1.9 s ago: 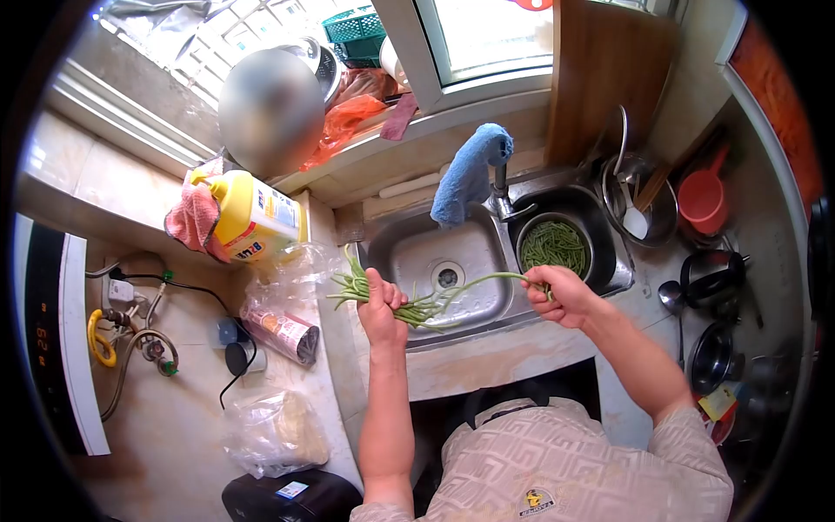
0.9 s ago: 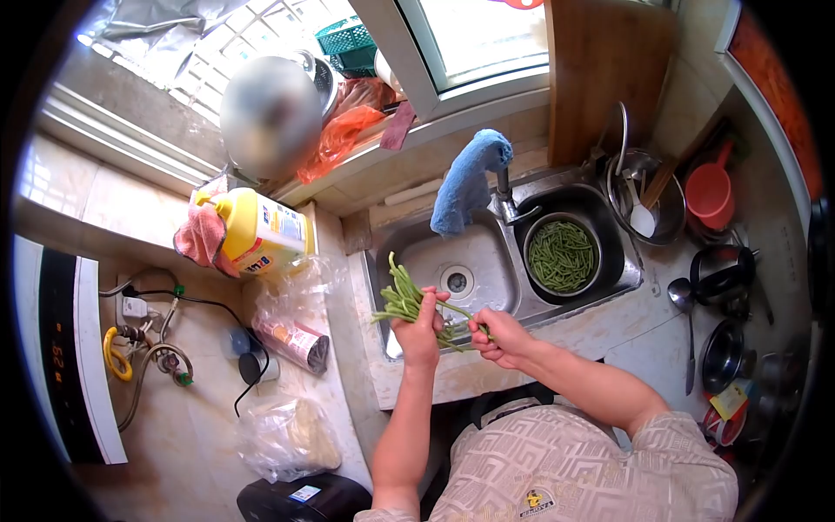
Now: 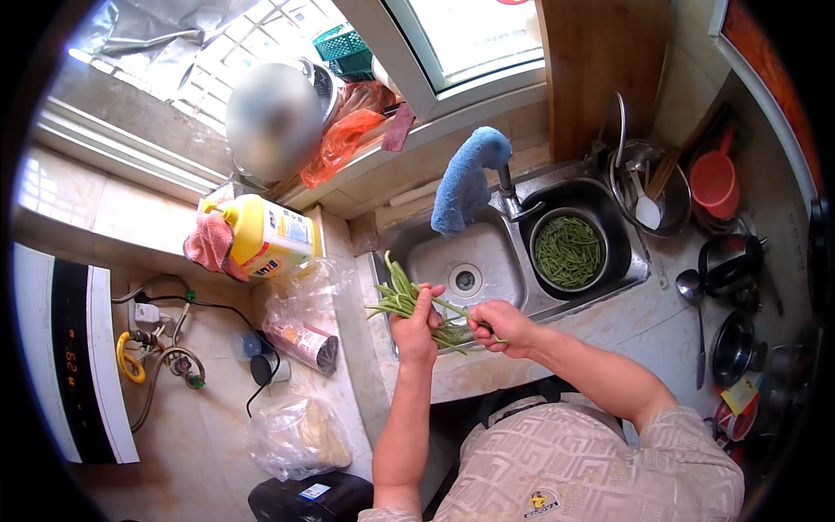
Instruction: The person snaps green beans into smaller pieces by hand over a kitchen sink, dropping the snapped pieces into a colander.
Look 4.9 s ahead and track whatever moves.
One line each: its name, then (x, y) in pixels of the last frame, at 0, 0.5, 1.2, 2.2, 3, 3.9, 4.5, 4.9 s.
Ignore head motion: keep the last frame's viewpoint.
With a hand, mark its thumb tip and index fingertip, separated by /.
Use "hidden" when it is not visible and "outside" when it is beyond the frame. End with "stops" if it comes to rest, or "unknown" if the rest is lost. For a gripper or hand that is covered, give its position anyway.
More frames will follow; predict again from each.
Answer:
bunch of long green beans: (415, 309) (423, 317) (441, 311) (444, 309) (434, 304) (463, 302) (417, 306) (447, 304)
left hand: (428, 292)/(429, 285) (433, 304)/(437, 298) (465, 311)/(460, 303) (426, 287)/(455, 272) (445, 290)/(448, 282) (480, 307)/(479, 290) (429, 296)/(440, 301) (452, 292)/(460, 283)
right hand: (475, 315)/(475, 324) (483, 295)/(474, 306) (483, 282)/(472, 293) (459, 300)/(454, 286) (483, 310)/(477, 307) (460, 295)/(460, 283) (500, 276)/(497, 272) (497, 321)/(491, 311)

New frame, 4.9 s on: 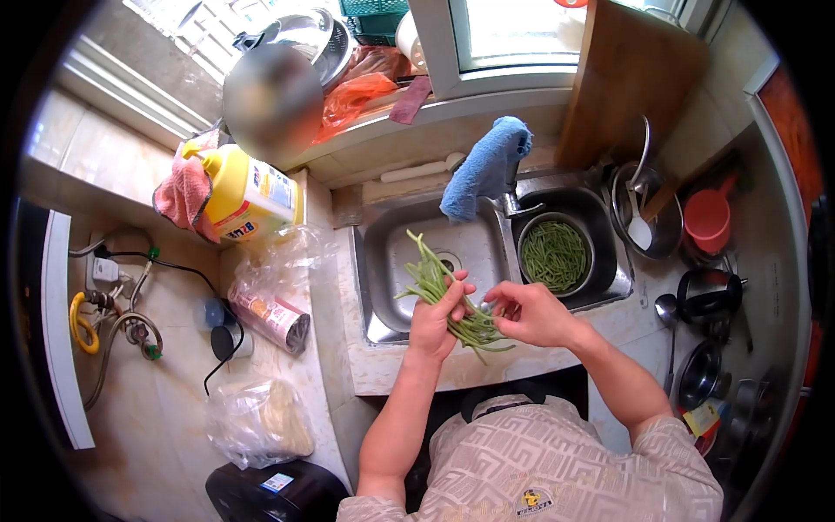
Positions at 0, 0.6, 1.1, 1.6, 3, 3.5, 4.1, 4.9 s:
bunch of long green beans: (445, 295) (422, 302) (416, 298) (436, 306) (452, 321) (433, 319) (444, 306) (460, 309)
left hand: (454, 283)/(461, 275) (428, 290)/(434, 280) (427, 279)/(433, 273) (451, 289)/(456, 284) (483, 334)/(475, 333) (462, 326)/(459, 331) (453, 294)/(470, 290) (428, 280)/(471, 284)
right hand: (499, 320)/(494, 308) (489, 288)/(482, 296) (474, 309)/(474, 323) (469, 295)/(465, 303) (495, 321)/(495, 311) (496, 305)/(496, 310) (511, 267)/(509, 271) (456, 310)/(460, 298)

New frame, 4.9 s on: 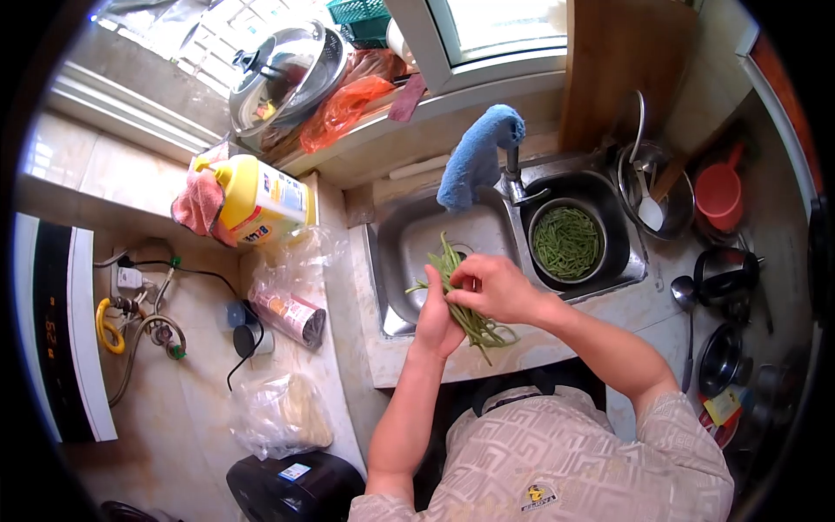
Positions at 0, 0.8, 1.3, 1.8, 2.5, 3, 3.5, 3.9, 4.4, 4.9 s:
bunch of long green beans: (461, 296) (454, 304) (448, 302) (432, 295) (429, 294) (433, 297) (422, 308) (424, 295) (426, 292) (435, 290)
left hand: (428, 269)/(470, 271) (429, 275)/(461, 267) (435, 276)/(457, 273) (449, 292)/(450, 289) (447, 295)/(447, 293) (453, 299)/(452, 299) (435, 314)/(443, 306) (439, 291)/(444, 292) (442, 286)/(443, 293) (453, 291)/(453, 297)
right hand: (454, 296)/(459, 285) (450, 285)/(453, 280) (453, 259)/(455, 253) (485, 278)/(478, 276) (494, 256)/(489, 261) (476, 281)/(477, 288) (450, 323)/(442, 309) (481, 272)/(480, 267) (490, 256)/(487, 266) (484, 298)/(487, 307)

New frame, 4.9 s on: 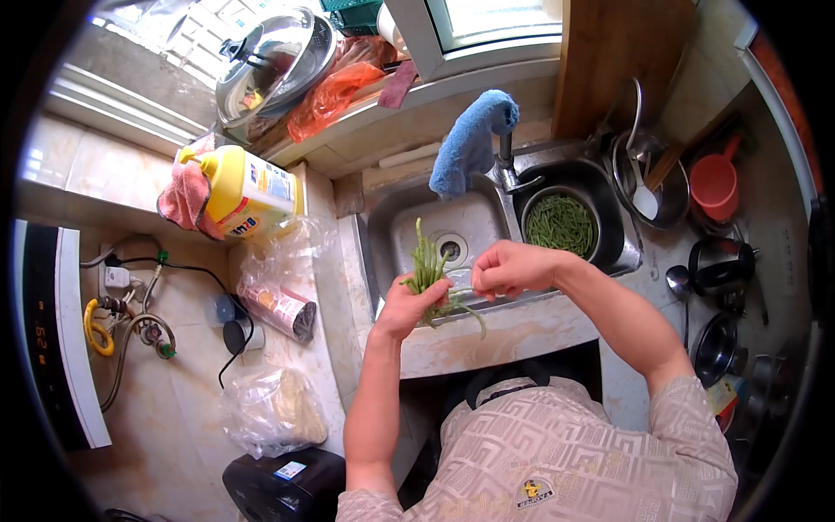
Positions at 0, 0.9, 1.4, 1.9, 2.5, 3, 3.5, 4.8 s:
bunch of long green beans: (428, 279) (441, 272) (424, 278) (443, 279) (459, 268) (471, 274) (408, 293) (424, 266)
left hand: (447, 280)/(447, 286) (463, 276)/(463, 278) (440, 275)/(445, 278) (464, 291)/(462, 289) (479, 270)/(477, 274) (493, 275)/(489, 274) (376, 267)/(401, 262) (417, 241)/(426, 236)
right hand: (479, 287)/(483, 296) (469, 269)/(476, 291) (489, 277)/(487, 300) (481, 277)/(480, 294) (489, 259)/(489, 273) (508, 251)/(488, 258) (567, 225)/(576, 213) (480, 298)/(476, 297)

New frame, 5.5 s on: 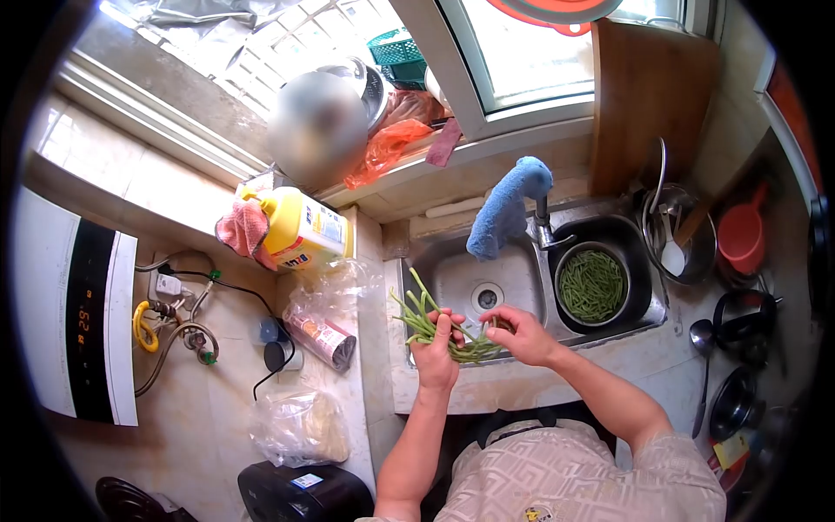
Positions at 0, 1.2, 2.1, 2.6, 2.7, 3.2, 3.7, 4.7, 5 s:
bunch of long green beans: (441, 331) (442, 340) (452, 341) (471, 334) (468, 331) (464, 337) (448, 340) (426, 334) (438, 332)
left hand: (442, 318)/(445, 311) (461, 328)/(457, 328) (466, 325)/(467, 330) (498, 335)/(489, 316) (496, 334)/(486, 314) (443, 304)/(466, 295) (418, 307)/(437, 314) (439, 324)/(440, 327) (452, 318)/(457, 318)
right hand: (493, 327)/(489, 324) (474, 329)/(473, 334) (479, 339)/(480, 348) (504, 307)/(497, 318) (517, 302)/(513, 313) (553, 303)/(555, 295) (502, 302)/(496, 310) (498, 314)/(488, 322) (483, 337)/(483, 345)

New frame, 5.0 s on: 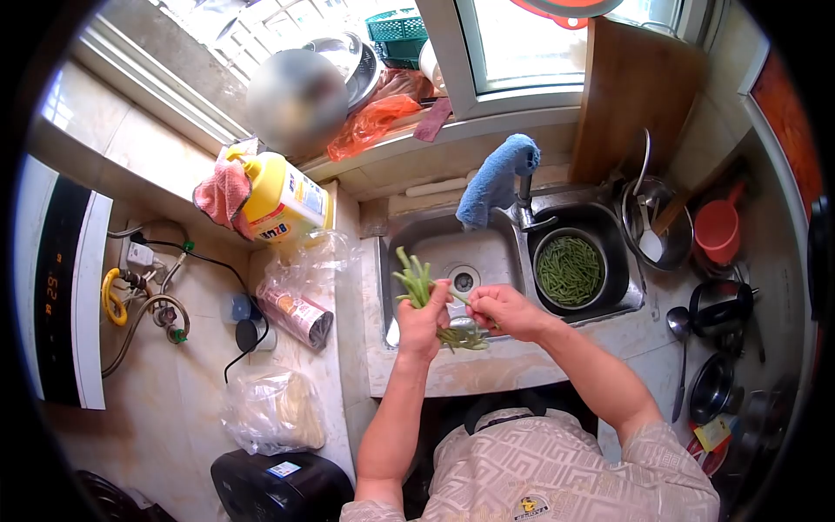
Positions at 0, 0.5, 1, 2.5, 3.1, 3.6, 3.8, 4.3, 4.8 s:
bunch of long green beans: (427, 300) (446, 295) (441, 301) (411, 285) (437, 302) (422, 306) (409, 315) (436, 308) (414, 309)
left hand: (442, 285)/(447, 287) (467, 292)/(469, 289) (419, 267)/(437, 259) (369, 264)/(383, 261) (439, 282)/(455, 289) (431, 292)/(440, 284) (415, 305)/(425, 294) (449, 301)/(456, 285) (427, 300)/(429, 293)
right hand: (473, 306)/(473, 314) (476, 287)/(468, 293) (533, 280)/(534, 266) (507, 296)/(502, 288) (512, 272)/(510, 274) (475, 311)/(477, 317) (489, 297)/(489, 303) (460, 314)/(463, 327) (477, 299)/(480, 311)

